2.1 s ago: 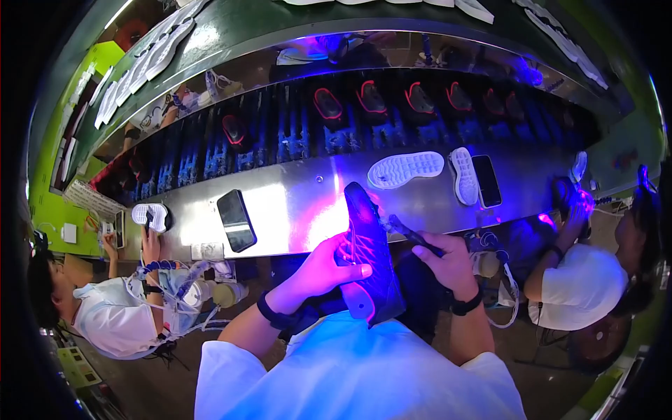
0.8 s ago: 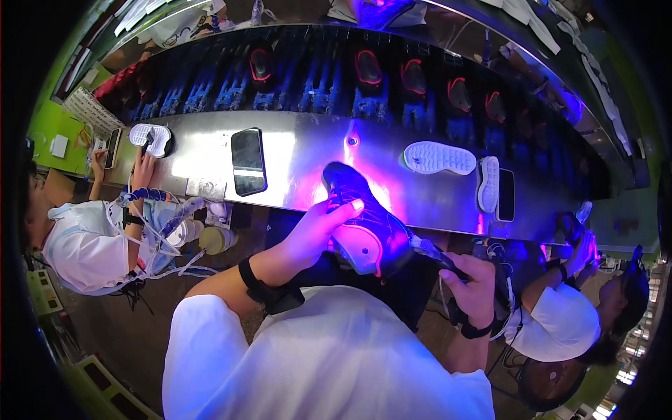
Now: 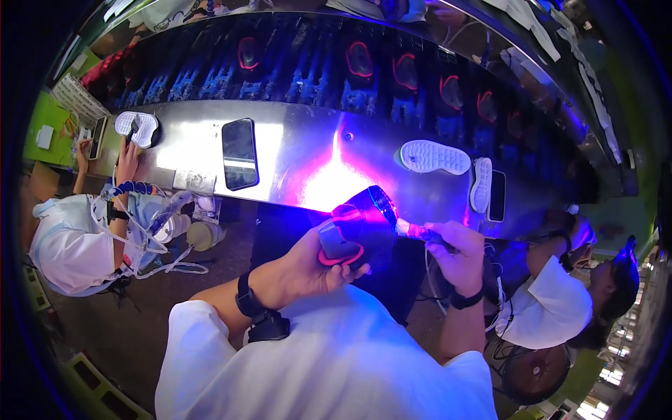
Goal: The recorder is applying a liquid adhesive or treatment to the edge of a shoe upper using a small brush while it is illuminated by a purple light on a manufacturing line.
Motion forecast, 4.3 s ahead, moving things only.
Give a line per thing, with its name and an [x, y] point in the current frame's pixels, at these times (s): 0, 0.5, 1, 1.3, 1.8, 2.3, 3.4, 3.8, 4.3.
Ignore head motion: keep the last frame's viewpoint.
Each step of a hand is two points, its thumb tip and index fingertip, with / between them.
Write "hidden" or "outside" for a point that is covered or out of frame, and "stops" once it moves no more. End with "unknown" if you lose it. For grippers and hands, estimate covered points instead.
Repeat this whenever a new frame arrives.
small adhesive brush with hose: [425, 234] [422, 207] [452, 217] [446, 204] [445, 219] [453, 216] [453, 222] [413, 218] [406, 230]
black shoe upper with red trim: [357, 226] [364, 214] [437, 237] [442, 231] [272, 38] [277, 47] stops
black shoe upper with red trim: [405, 71] [405, 71] [405, 71] [405, 71] [405, 71] [405, 71] [375, 119] [368, 228] [363, 227]
left hand: [339, 214]/[373, 244] [360, 223]/[374, 190] [394, 265]/[403, 205] [397, 245]/[408, 202] [309, 50]/[298, 48] [356, 37]/[345, 35] [366, 102]/[361, 97] [373, 267]/[374, 227] [360, 267]/[372, 242]
right hand: [422, 246]/[424, 224] [423, 221]/[429, 206] [449, 234]/[456, 216] [443, 223]/[449, 207] [438, 237]/[444, 222] [464, 237]/[457, 224] [448, 234]/[452, 221] [418, 229]/[421, 213] [405, 241]/[405, 227]

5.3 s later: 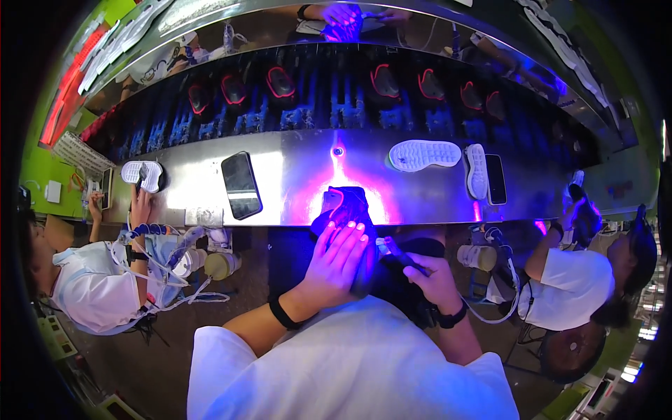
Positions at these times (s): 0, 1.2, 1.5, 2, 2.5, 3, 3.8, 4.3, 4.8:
small adhesive brush with hose: [401, 256] [453, 211] [445, 199] [444, 204] [449, 223] [445, 227] [454, 259] [469, 238] [456, 224]
black shoe upper with red trim: [346, 233] [388, 153] [381, 152] [420, 204] [450, 237] [437, 229] [409, 215] [413, 228] [400, 228]
left hand: [366, 273]/[364, 237] [418, 209]/[402, 155] [373, 214]/[372, 154] [394, 258]/[391, 195] [416, 246]/[408, 220] [412, 229]/[405, 218] [381, 205]/[380, 199] [378, 205]/[395, 219] [378, 226]/[415, 248]
right hand: [403, 268]/[400, 253] [452, 228]/[455, 207] [438, 213]/[445, 194] [446, 222]/[446, 199] [449, 239]/[449, 220] [446, 240]/[445, 222] [458, 273]/[455, 256] [474, 252]/[474, 231] [460, 237]/[457, 214]

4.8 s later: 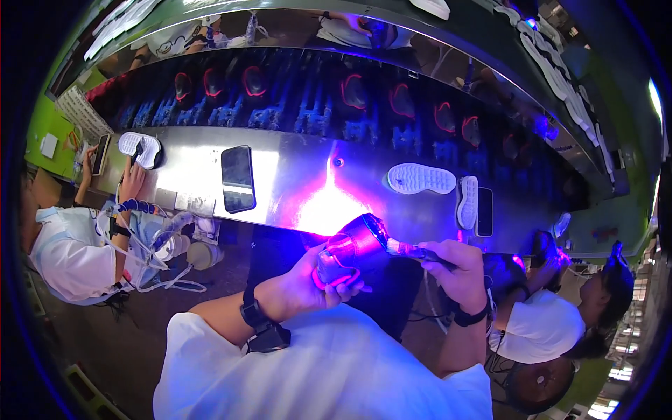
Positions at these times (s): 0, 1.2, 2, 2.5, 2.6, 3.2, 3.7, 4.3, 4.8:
small adhesive brush with hose: [419, 253] [455, 231] [448, 221] [438, 233] [438, 234] [405, 232] [391, 250] [396, 272] [408, 280]
black shoe upper with red trim: [353, 250] [288, 81] [282, 79] stops
black shoe upper with red trim: [401, 100] [401, 100] [401, 100] [386, 96] [397, 104] [355, 233] [349, 253] [353, 252] [369, 251]
left hand: [341, 241]/[375, 269] [304, 77]/[296, 70] [354, 67]/[351, 56] [365, 84]/[360, 75] [363, 81]/[358, 82] [358, 264]/[351, 214] [349, 287]/[358, 263] [350, 288]/[363, 260] [380, 291]/[387, 248]
right hand: [422, 267]/[421, 243] [448, 253]/[456, 233] [441, 243]/[448, 224] [433, 252]/[436, 240] [435, 251]/[438, 240] [406, 244]/[408, 231] [391, 263]/[392, 250] [397, 282]/[396, 269] [408, 292]/[406, 279]

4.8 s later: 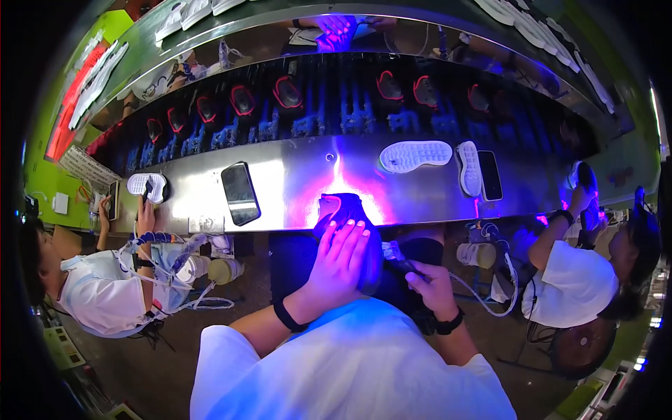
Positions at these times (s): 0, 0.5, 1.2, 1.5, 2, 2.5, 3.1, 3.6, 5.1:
small adhesive brush with hose: [404, 262] [423, 269] [435, 203] [431, 201] [430, 216] [431, 242] [432, 253] [443, 249] [415, 218]
black shoe upper with red trim: [350, 237] [376, 222] [376, 178] [367, 195] [393, 234] [402, 230] [364, 212] [362, 222] [362, 187]
left hand: [371, 278]/[365, 231] [397, 242]/[387, 200] [371, 208]/[365, 151] [360, 232]/[357, 169] [388, 270]/[391, 211] [397, 241]/[398, 218] [368, 221]/[365, 200] [357, 210]/[364, 209] [363, 216]/[371, 175]
right hand: [405, 275]/[403, 262] [419, 285]/[419, 271] [427, 217]/[431, 201] [429, 214]/[429, 199] [432, 234]/[429, 217] [433, 256]/[433, 241] [436, 264]/[432, 252] [447, 266]/[447, 247] [414, 232]/[417, 212]

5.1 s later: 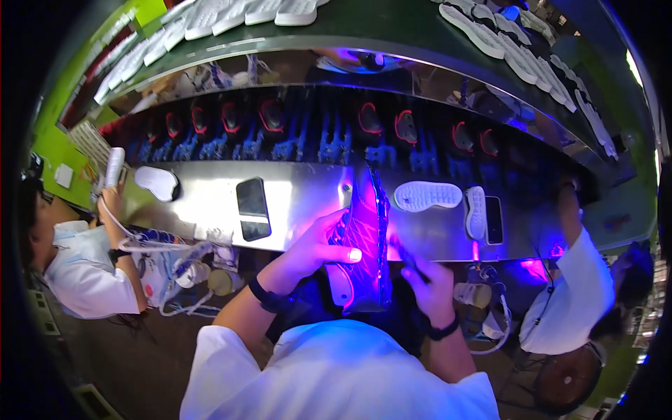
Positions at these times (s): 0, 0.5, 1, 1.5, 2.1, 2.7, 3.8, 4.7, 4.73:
small adhesive brush with hose: [406, 257] [447, 251] [460, 238] [454, 235] [460, 249] [416, 252] [419, 293] [459, 294] [461, 291]
black shoe upper with red trim: [362, 241] [324, 135] [329, 127] [334, 120] stops
black shoe upper with red trim: [405, 126] [405, 126] [405, 126] [405, 126] [392, 136] [377, 267] [378, 272] [423, 254] [424, 253]
left hand: [358, 256]/[370, 215] [340, 128]/[327, 123] [352, 102]/[342, 93] [373, 106]/[366, 96] [382, 113]/[384, 116] [388, 298]/[387, 263] [380, 303]/[390, 275] [438, 274]/[439, 236] [439, 272]/[440, 233]
right hand: [404, 270]/[409, 251] [442, 271]/[444, 257] [455, 255]/[460, 241] [449, 250]/[454, 236] [456, 262]/[459, 250] [418, 261]/[421, 247] [419, 304]/[416, 292] [454, 305]/[460, 290] [457, 303]/[463, 288]

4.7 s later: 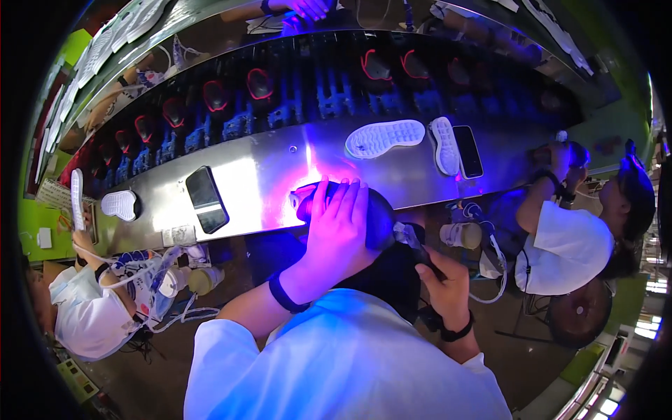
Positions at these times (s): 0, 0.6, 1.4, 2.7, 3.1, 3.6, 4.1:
small adhesive brush with hose: [418, 251] [412, 193] [404, 205] [411, 247] [426, 249] [432, 229] [420, 206]
black shoe upper with red trim: [349, 213] [356, 180] [348, 229] [343, 223] [346, 217] [353, 228] [343, 224]
left hand: [380, 233]/[364, 185] [325, 204]/[329, 149] [358, 267]/[355, 211] [345, 225]/[340, 198] [354, 213]/[347, 194] [335, 207]/[354, 218] [312, 202]/[339, 209]
right hand: [415, 267]/[420, 247] [404, 212]/[406, 193] [408, 220]/[400, 196] [413, 260]/[405, 239] [431, 266]/[425, 246] [441, 244]/[436, 221] [433, 222]/[422, 195]

